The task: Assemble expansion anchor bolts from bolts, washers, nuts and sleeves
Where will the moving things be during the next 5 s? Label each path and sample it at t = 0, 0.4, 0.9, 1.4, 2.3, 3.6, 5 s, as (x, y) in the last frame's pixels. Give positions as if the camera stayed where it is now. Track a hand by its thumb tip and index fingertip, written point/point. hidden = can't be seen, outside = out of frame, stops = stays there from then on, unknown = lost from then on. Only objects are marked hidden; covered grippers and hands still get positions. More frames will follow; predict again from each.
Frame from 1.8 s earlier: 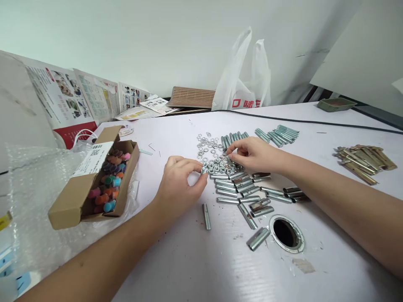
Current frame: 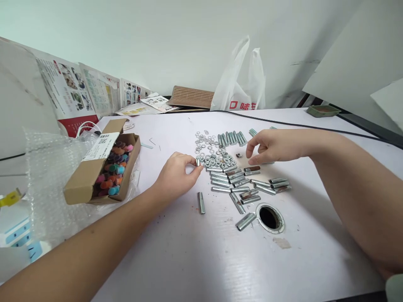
rusty metal sleeve: (252, 169) (250, 167) (208, 146) (199, 149) (198, 156) hidden hidden
flat silver washer: hidden hidden hidden hidden hidden (219, 139) (199, 159)
right hand: (250, 163)/(250, 159) (257, 171)/(257, 168) (209, 149)/(210, 155) (200, 153)/(198, 160) (199, 159)/(196, 157) (225, 150)/(218, 144) (201, 158)/(198, 161)

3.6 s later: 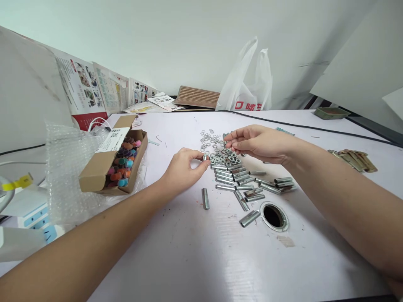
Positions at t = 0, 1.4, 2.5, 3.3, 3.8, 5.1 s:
flat silver washer: (225, 137) (205, 156) stops
left hand: (209, 161)/(210, 162) (209, 161)/(207, 163) (208, 163)/(207, 154) (208, 163)/(207, 156) (209, 165)/(209, 157) (209, 165)/(211, 159)
right hand: (231, 148)/(224, 142) (207, 154)/(203, 157) (230, 161)/(229, 164) (226, 162)/(231, 162) (214, 156)/(205, 153) (212, 159)/(205, 151)

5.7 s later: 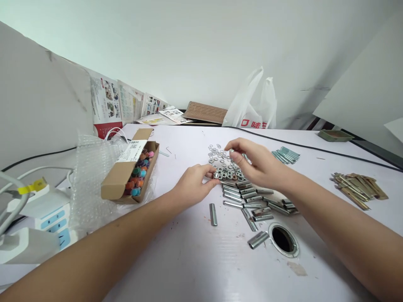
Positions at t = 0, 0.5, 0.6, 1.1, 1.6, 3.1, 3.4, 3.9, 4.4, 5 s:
silver hex nut: hidden hidden hidden (220, 148) (215, 166) hidden hidden (217, 173) stops
right hand: (234, 157)/(227, 153) (218, 146)/(224, 146) (220, 151)/(223, 150) (221, 149)/(228, 154) (214, 166)/(221, 174) (215, 179)/(209, 177) (214, 185)/(216, 172) (215, 180)/(223, 174) (220, 180)/(222, 179) (225, 177)/(225, 176)

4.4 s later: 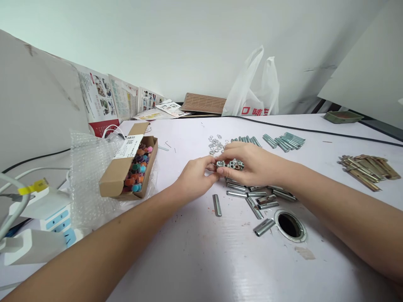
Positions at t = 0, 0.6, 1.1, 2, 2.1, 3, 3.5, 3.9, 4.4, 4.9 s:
silver anchor bolt: (220, 164) (218, 165) (219, 165) (215, 161) (215, 162) (217, 166) (329, 109) hidden hidden hidden
flat silver washer: (220, 164) (219, 164) (220, 165) (215, 160) (215, 161) (282, 131) (339, 105) hidden hidden hidden
silver hex nut: (220, 164) (219, 163) (221, 163) (215, 160) (215, 160) (284, 130) (344, 105) hidden hidden hidden
left hand: (222, 172)/(223, 164) (224, 172)/(221, 161) (223, 173)/(223, 171) (220, 169)/(216, 165) (220, 169)/(215, 165) (218, 171)/(219, 169) (220, 165)/(219, 165) (215, 160)/(218, 168) (215, 158)/(219, 169) (214, 158)/(218, 172)
right hand: (222, 170)/(224, 169) (227, 166)/(227, 165) (226, 167)/(217, 162) (232, 146)/(238, 169) (229, 148)/(228, 162) (218, 168)/(223, 167) (356, 102)/(342, 109) (337, 162)/(359, 174) (325, 157)/(335, 162) (277, 143)/(268, 139)

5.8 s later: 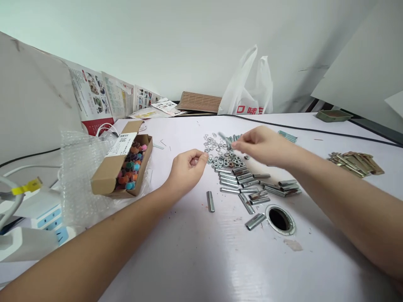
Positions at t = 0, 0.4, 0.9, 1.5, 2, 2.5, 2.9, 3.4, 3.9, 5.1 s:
silver anchor bolt: (225, 139) (202, 153) (209, 160) stops
metal sleeve: hidden hidden (239, 170) (239, 167) (212, 154) (209, 160) (207, 163) hidden hidden hidden
left hand: (208, 155)/(208, 161) (210, 154)/(203, 167) (213, 165)/(213, 168) (212, 166)/(212, 170) (212, 167)/(212, 167) (211, 168)/(210, 169) (213, 166)/(211, 162) (214, 161)/(208, 166) (214, 163)/(208, 166) (214, 167)/(210, 167)
right hand: (232, 147)/(249, 154) (226, 166)/(229, 170) (247, 170)/(245, 172) (252, 167)/(250, 169) (220, 151)/(216, 155) (210, 154)/(204, 150) (228, 154)/(229, 156) (232, 160)/(230, 162) (230, 157)/(228, 159) (216, 136)/(228, 145)

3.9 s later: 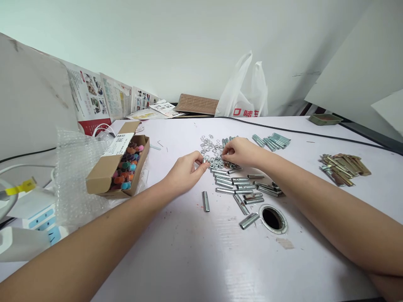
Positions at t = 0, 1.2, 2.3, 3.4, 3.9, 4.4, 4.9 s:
flat silver washer: hidden (211, 138) (206, 162) stops
small spring washer: hidden hidden (218, 143) (206, 155) (206, 162) stops
left hand: (210, 164)/(204, 167) (210, 167)/(206, 167) (210, 168)/(208, 167) (211, 169)/(205, 169) (210, 169)/(212, 163) (211, 169)/(212, 168) (211, 168)/(210, 162)
right hand: (225, 159)/(224, 160) (212, 138)/(224, 146) (219, 144)/(218, 145) (205, 158)/(212, 163) (224, 166)/(228, 167) (249, 143)/(253, 143) (251, 151)/(253, 149)

